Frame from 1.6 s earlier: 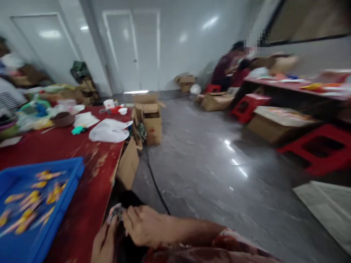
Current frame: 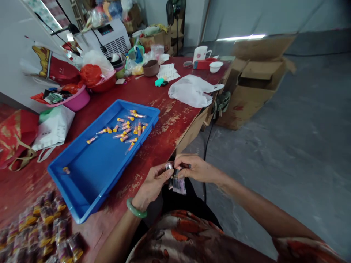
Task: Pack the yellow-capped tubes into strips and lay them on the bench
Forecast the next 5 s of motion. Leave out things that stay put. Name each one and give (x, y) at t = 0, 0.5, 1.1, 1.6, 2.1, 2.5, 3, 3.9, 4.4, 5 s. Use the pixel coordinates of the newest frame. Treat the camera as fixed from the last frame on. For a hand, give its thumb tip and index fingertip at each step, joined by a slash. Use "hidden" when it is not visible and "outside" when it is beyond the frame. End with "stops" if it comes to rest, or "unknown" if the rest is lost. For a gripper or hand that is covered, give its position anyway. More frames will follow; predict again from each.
stack of printed plastic sleeves: (178, 182) (199, 149) (171, 159) (157, 174) (156, 179) (156, 181) (155, 180) (153, 182) (158, 170) (185, 159)
dark bundle of printed sleeves: (169, 167) (169, 141) (167, 135) stops
thin flat bundle of printed sleeves: hidden hidden hidden hidden hidden hidden hidden hidden (157, 182) (159, 147)
left hand: (176, 171)/(178, 165) (170, 132)/(171, 135) (172, 161)/(170, 145) (146, 165)/(155, 162) (152, 170)/(164, 173) (154, 172)/(162, 175) (153, 172)/(161, 175) (152, 176)/(160, 178) (150, 174)/(160, 177) (159, 144)/(155, 144)
right hand: (176, 174)/(177, 171) (206, 142)/(207, 145) (179, 158)/(180, 163) (162, 173)/(160, 174) (164, 169)/(158, 169) (164, 172)/(158, 174) (162, 175)/(161, 180) (159, 175)/(157, 179) (167, 158)/(168, 162) (192, 155)/(194, 154)

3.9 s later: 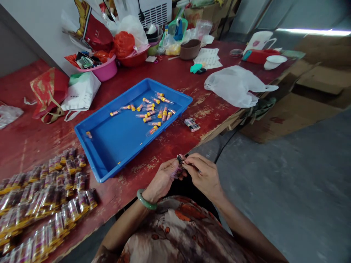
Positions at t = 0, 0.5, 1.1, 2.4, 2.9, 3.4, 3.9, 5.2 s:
stack of printed plastic sleeves: (179, 167) (184, 157) (216, 154) (109, 205) (110, 210) (103, 217) (99, 218) (109, 212)
thin flat bundle of printed sleeves: hidden (178, 168) (183, 136) (176, 147) stops
yellow-capped tube: hidden hidden hidden hidden (127, 206) (130, 198) (126, 210) (131, 210)
left hand: (180, 161)/(186, 165) (178, 159)/(185, 164) (186, 132)/(180, 132) (110, 196)/(115, 193) (112, 207)/(115, 204) (104, 209)/(107, 203) (101, 207)/(106, 204) (113, 204)/(116, 205)
right hand: (186, 162)/(183, 165) (198, 148)/(197, 152) (228, 152)/(230, 152) unknown

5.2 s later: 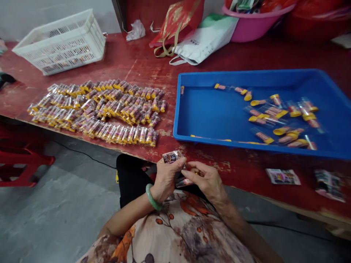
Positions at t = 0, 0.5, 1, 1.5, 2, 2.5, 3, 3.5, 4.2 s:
stack of printed plastic sleeves: (173, 159) (173, 161) (172, 162) (172, 160) (172, 161) (171, 159) (167, 155) (175, 162) (175, 165)
yellow-capped tube: (191, 175) (198, 176) (203, 173) (206, 176) (197, 173) (189, 170) (187, 168) (186, 161) (186, 162)
left hand: (185, 158)/(180, 159) (181, 156)/(179, 155) (177, 155)/(175, 155) (178, 155)/(175, 154) (179, 154)/(177, 157) (178, 156)/(177, 155) (180, 157)/(178, 156) (191, 169)/(188, 167) (190, 173)/(189, 168)
right hand: (184, 170)/(184, 171) (198, 168)/(196, 167) (204, 175)/(204, 172) (207, 177)/(207, 174) (200, 178)/(201, 173) (191, 178)/(193, 172) (190, 179)/(190, 169) (184, 170)/(193, 165) (193, 174)/(191, 169)

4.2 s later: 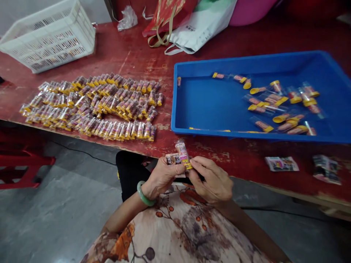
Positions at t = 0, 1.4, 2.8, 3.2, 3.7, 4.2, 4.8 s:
stack of printed plastic sleeves: (173, 159) (168, 161) (148, 156) (127, 153) (121, 159) (147, 155) (168, 152)
yellow-capped tube: (184, 156) (183, 155) (162, 149) (143, 139) (151, 130) (152, 133) (152, 133)
left hand: (188, 166)/(187, 162) (180, 160)/(187, 164) (155, 152)/(160, 153) (129, 145)/(138, 146) (119, 152)/(126, 151) (151, 152)/(153, 151) (176, 149)/(175, 146)
right hand: (191, 167)/(189, 162) (192, 167)/(190, 156) (165, 159)/(169, 151) (131, 148)/(138, 139) (120, 134)/(127, 128) (247, 104)/(245, 107) (204, 145)/(204, 146)

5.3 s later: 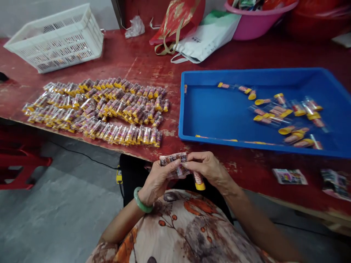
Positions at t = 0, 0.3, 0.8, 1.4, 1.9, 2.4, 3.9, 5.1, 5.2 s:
stack of printed plastic sleeves: (174, 164) (169, 162) (169, 160) (171, 164) (180, 166) (174, 161) (174, 167) (182, 166) (187, 164)
yellow-capped tube: (199, 178) (198, 177) (195, 173) (210, 191) (202, 180) (209, 176) (200, 176) (194, 168) (197, 166)
left hand: (182, 162)/(183, 157) (179, 160)/(176, 157) (179, 158)/(175, 156) (182, 162)/(178, 158) (194, 166)/(188, 165) (184, 159)/(181, 156) (182, 158)/(178, 161) (203, 167)/(194, 163) (212, 172)/(203, 166)
right hand: (182, 164)/(186, 169) (186, 162)/(188, 166) (204, 169)/(199, 167) (208, 202)/(202, 195) (191, 171)/(191, 173) (218, 176)/(214, 172) (203, 183)/(210, 179) (210, 190)/(210, 181) (211, 186)/(216, 178)

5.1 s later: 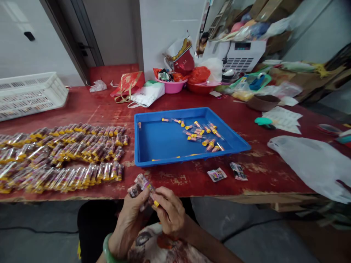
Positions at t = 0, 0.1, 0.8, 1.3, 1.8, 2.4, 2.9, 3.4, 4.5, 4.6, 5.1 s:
stack of printed plastic sleeves: (135, 191) (137, 188) (145, 193) (144, 194) (136, 197) (90, 209) (102, 201) (123, 190) (125, 196) (123, 196) (123, 194)
yellow-capped tube: (149, 191) (151, 188) (159, 190) (159, 191) (153, 194) (117, 173) (121, 173) stops
yellow-capped tube: hidden hidden hidden hidden hidden hidden hidden (176, 124) (146, 179) (145, 181) (146, 200)
left hand: (149, 187)/(147, 186) (154, 189)/(152, 187) (157, 194)/(159, 192) (158, 200)/(157, 199) (152, 201)/(153, 202) (95, 196)/(103, 197) (108, 194)/(112, 193) (130, 184)/(131, 185) (129, 190)/(134, 185) (127, 189)/(130, 185) (128, 186)/(131, 185)
right hand: (159, 207)/(154, 196) (159, 202)/(159, 192) (159, 203)/(159, 188) (163, 203)/(158, 192) (160, 199)/(155, 185) (99, 165)/(105, 165) (146, 137)/(149, 137) (173, 125)/(176, 125) (135, 191)/(142, 188) (141, 187)/(141, 185) (150, 206)/(143, 197)

